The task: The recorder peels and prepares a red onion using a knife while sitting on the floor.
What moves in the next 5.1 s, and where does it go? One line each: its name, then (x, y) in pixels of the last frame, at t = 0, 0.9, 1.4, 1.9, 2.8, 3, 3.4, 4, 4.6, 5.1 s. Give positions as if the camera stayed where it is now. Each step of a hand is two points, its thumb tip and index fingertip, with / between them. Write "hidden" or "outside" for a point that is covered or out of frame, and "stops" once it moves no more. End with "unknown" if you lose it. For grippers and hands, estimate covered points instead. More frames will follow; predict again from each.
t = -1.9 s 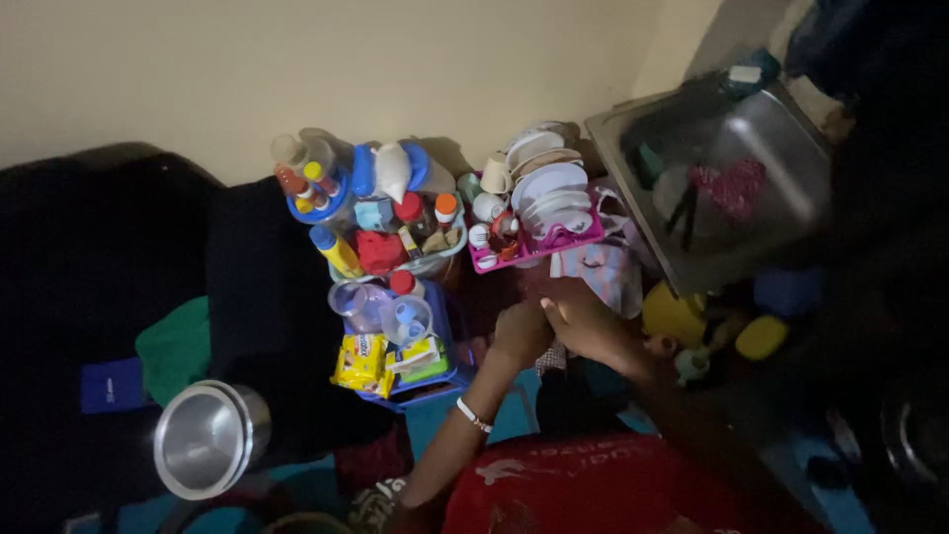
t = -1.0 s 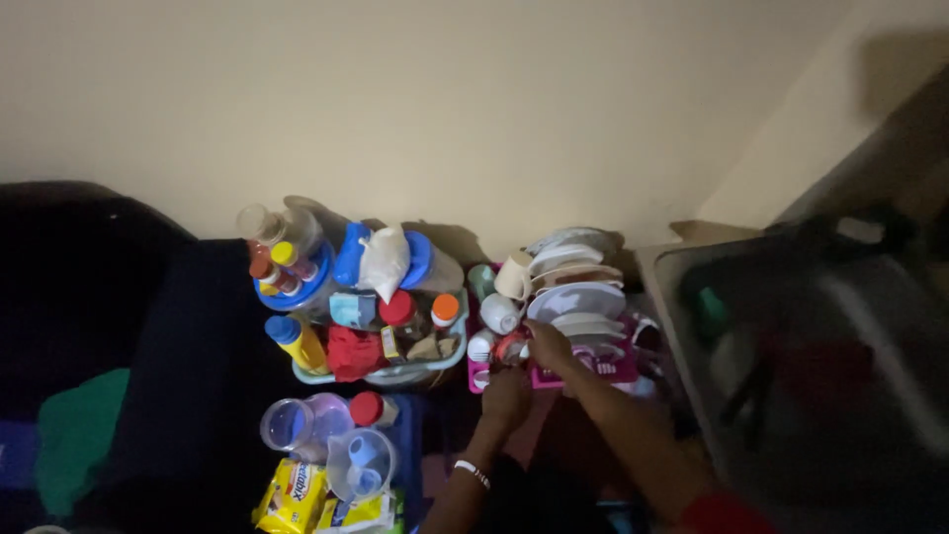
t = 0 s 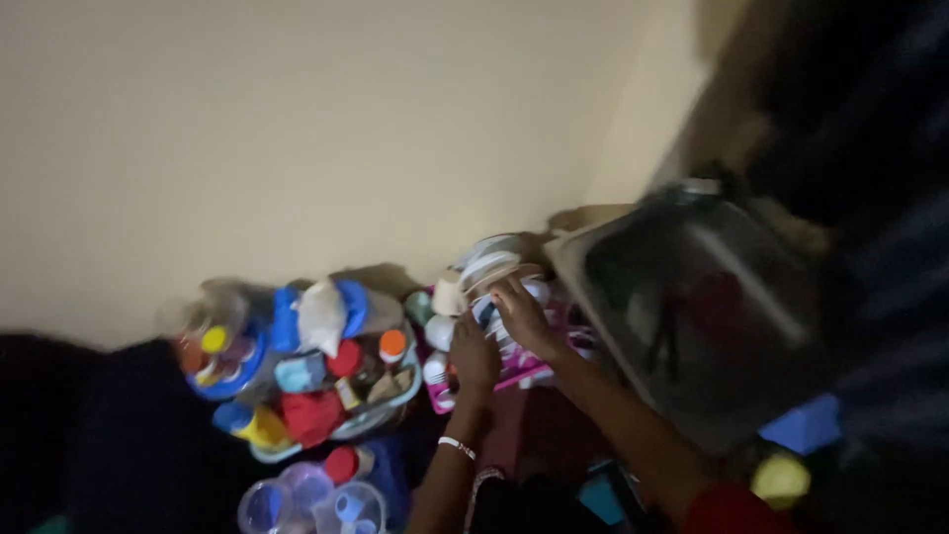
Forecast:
kitchen knife with black handle: (495, 301) (612, 342) (669, 362) (769, 443) outside outside outside outside outside outside
red onion: hidden (906, 510) (906, 510) (906, 510) (906, 510) outside outside outside outside outside
left hand: (492, 335)/(469, 309) (638, 374)/(628, 375) (673, 381)/(653, 381) (777, 464)/(756, 459) (829, 487)/(877, 489) (890, 525)/(935, 512) outside outside outside outside
right hand: (494, 297)/(491, 292) (642, 369)/(632, 376) (656, 390)/(649, 403) (757, 472)/(743, 459) outside outside outside outside outside outside

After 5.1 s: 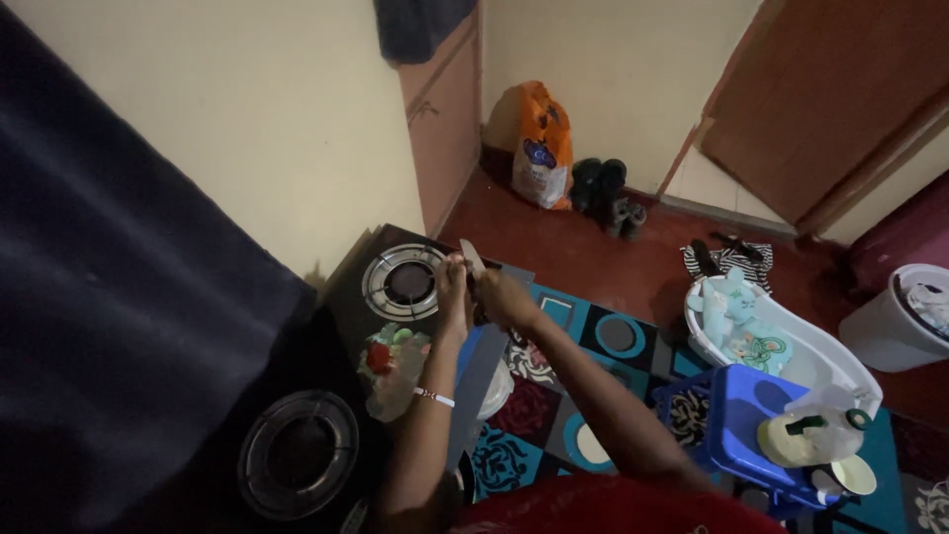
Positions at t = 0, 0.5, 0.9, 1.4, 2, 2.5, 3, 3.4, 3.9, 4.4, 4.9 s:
kitchen knife with black handle: (476, 264) (475, 271) (484, 251) (480, 242) (537, 239) (545, 258) (549, 255) (559, 253) (571, 264) (585, 268) (569, 264)
red onion: (469, 282) (468, 283) (479, 271) (481, 267) (493, 265) (517, 279) (532, 284) (538, 284) (548, 292) (575, 295) (550, 293)
left hand: (457, 260)/(464, 261) (456, 260)/(464, 261) (467, 248)/(474, 247) (469, 245)/(482, 246) (475, 245)/(490, 230) (513, 261)/(503, 259) (493, 260)/(499, 269) (478, 263)/(495, 254) (520, 271)/(518, 270) (524, 274)/(536, 275) (516, 268)/(552, 269)
right hand: (476, 295)/(480, 299) (480, 305)/(475, 301) (480, 267)/(481, 275) (489, 274)/(491, 267) (523, 253)/(523, 261) (522, 261)/(524, 269) (561, 263)/(538, 283) (567, 266)/(542, 276) (569, 272)/(544, 274) (599, 275)/(566, 288) (572, 277)/(552, 285)

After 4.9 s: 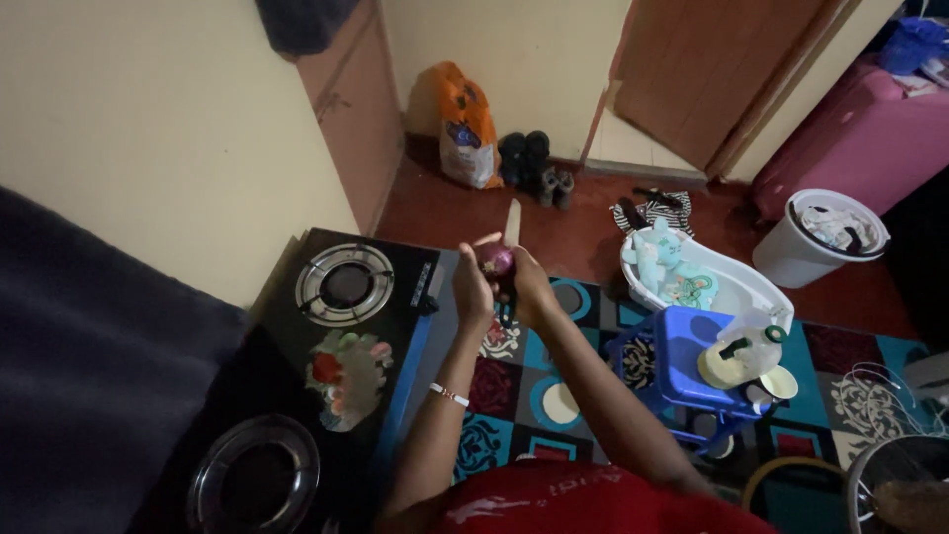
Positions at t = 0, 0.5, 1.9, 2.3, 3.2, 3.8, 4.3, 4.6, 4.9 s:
kitchen knife with black handle: (512, 233) (495, 245) (478, 263) (476, 277) (479, 290) (489, 257) (508, 259) (522, 248) (537, 238)
red onion: (497, 261) (464, 267) (446, 262) (443, 274) (456, 281) (471, 258) (496, 266) (511, 259) (517, 247)
left hand: (461, 245)/(496, 241) (447, 242)/(467, 249) (443, 230)/(449, 229) (451, 244)/(460, 254) (452, 257)/(462, 267) (443, 236)/(471, 256) (488, 229)/(495, 260) (494, 225)/(508, 260) (494, 237)/(519, 237)
right hand: (516, 245)/(499, 256) (499, 263)/(497, 254) (499, 273)/(499, 271) (495, 284)/(508, 288) (501, 303)/(495, 301) (489, 275)/(500, 286) (509, 274)/(520, 286) (518, 259)/(525, 278) (535, 250)/(536, 269)

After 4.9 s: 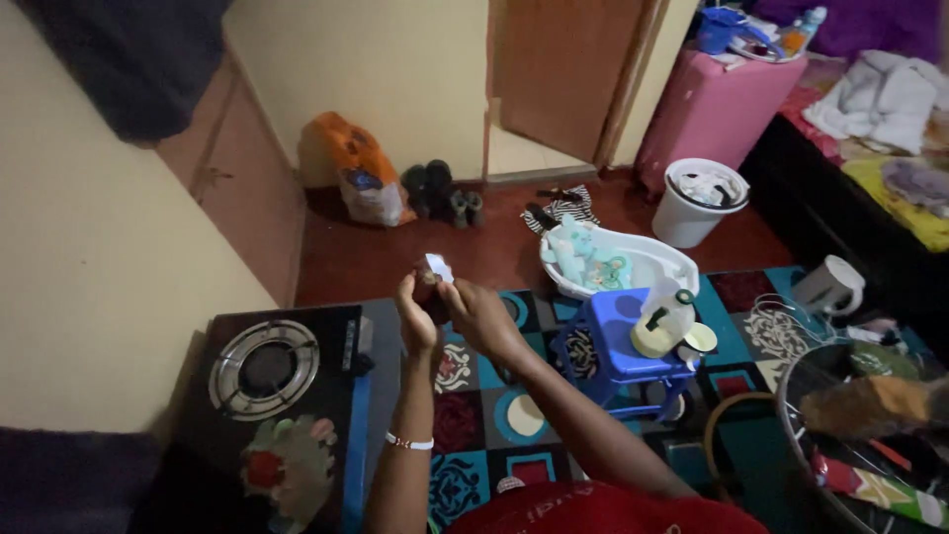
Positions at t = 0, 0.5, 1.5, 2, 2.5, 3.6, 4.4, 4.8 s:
kitchen knife with black handle: (442, 273) (451, 278) (447, 293) (442, 302) (432, 271) (421, 306) (353, 354) (313, 410)
red onion: (429, 283) (442, 286) (438, 303) (416, 288) (426, 280) (401, 294) (341, 368) (290, 413)
left hand: (403, 280)/(429, 273) (420, 269)/(437, 261) (437, 267)/(444, 301) (432, 265)/(437, 295) (402, 276)/(434, 276) (368, 293)/(414, 289) (308, 373)/(337, 350) (270, 410)/(278, 413)
right hand: (443, 286)/(450, 303) (451, 292)/(458, 307) (440, 303)/(451, 326) (436, 310)/(442, 322) (434, 279)/(441, 275) (412, 320)/(422, 305) (366, 379)/(359, 364) (301, 425)/(307, 422)

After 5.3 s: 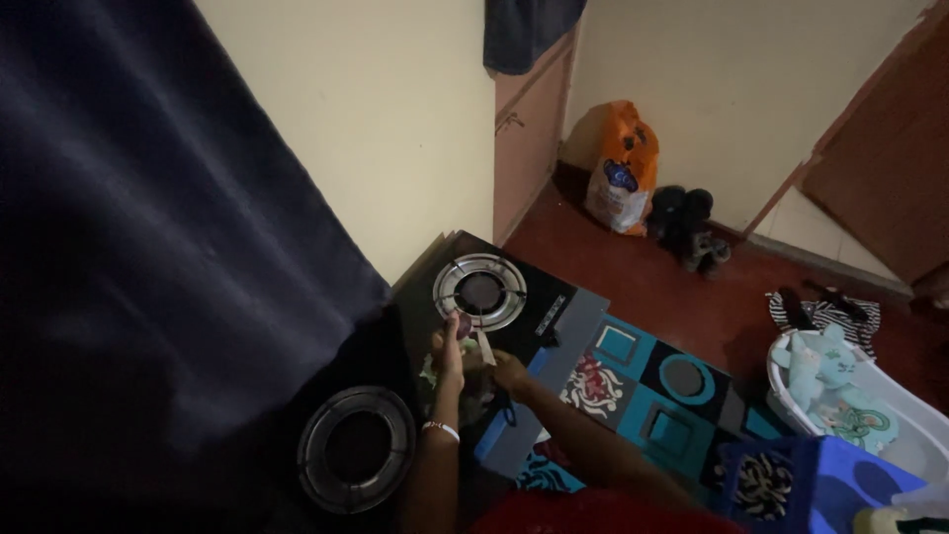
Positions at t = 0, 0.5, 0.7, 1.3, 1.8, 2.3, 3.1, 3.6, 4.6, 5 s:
kitchen knife with black handle: (488, 353) (503, 294) (530, 275) (637, 267) (708, 286) (704, 279) (698, 267) (653, 286) stops
red onion: (461, 325) (479, 301) (504, 285) (615, 269) (679, 283) (678, 289) (656, 273) (617, 258) stops
left hand: (452, 314)/(458, 327) (452, 288)/(487, 321) (479, 276)/(506, 316) (607, 279)/(599, 261) (659, 290)/(655, 272) (661, 292)/(661, 271) (646, 285)/(643, 259) (595, 258)/(610, 236) (599, 248)/(606, 238) (600, 247)/(606, 235)
right hand: (482, 363)/(477, 353) (487, 310)/(487, 297) (520, 286)/(514, 281) (629, 275)/(614, 254) (665, 304)/(669, 261) (679, 301)/(677, 255) (673, 286)/(672, 249) (664, 294)/(666, 321) stops

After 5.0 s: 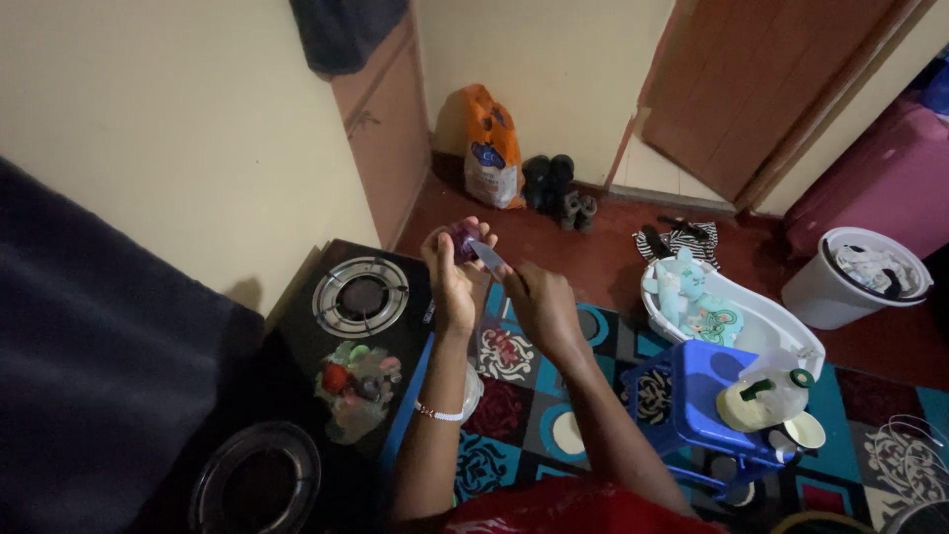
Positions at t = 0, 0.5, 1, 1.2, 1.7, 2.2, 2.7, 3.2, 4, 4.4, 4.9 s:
kitchen knife with black handle: (494, 263) (491, 263) (494, 262) (490, 258) (481, 272) (486, 280) (463, 273) (443, 275) (392, 312) (396, 283) (389, 333)
red onion: (461, 240) (464, 237) (470, 237) (474, 238) (468, 256) (480, 275) (462, 295) (418, 301) (377, 322) (355, 332) (351, 330)
left hand: (440, 239)/(448, 225) (443, 236)/(448, 225) (454, 239)/(452, 228) (467, 242)/(459, 228) (442, 237)/(465, 236) (471, 264)/(476, 265) (454, 276)/(458, 282) (393, 287)/(407, 280) (357, 310)/(363, 307) (327, 320)/(354, 317) (319, 324)/(351, 311)
right hand: (503, 269)/(515, 288) (503, 270)/(516, 289) (502, 270)/(516, 284) (496, 265)/(501, 293) (487, 278)/(497, 297) (485, 285)/(495, 303) (473, 276)/(476, 277) (429, 294)/(430, 279) (380, 320)/(380, 310) (385, 304)/(396, 307) (386, 341)/(391, 335)

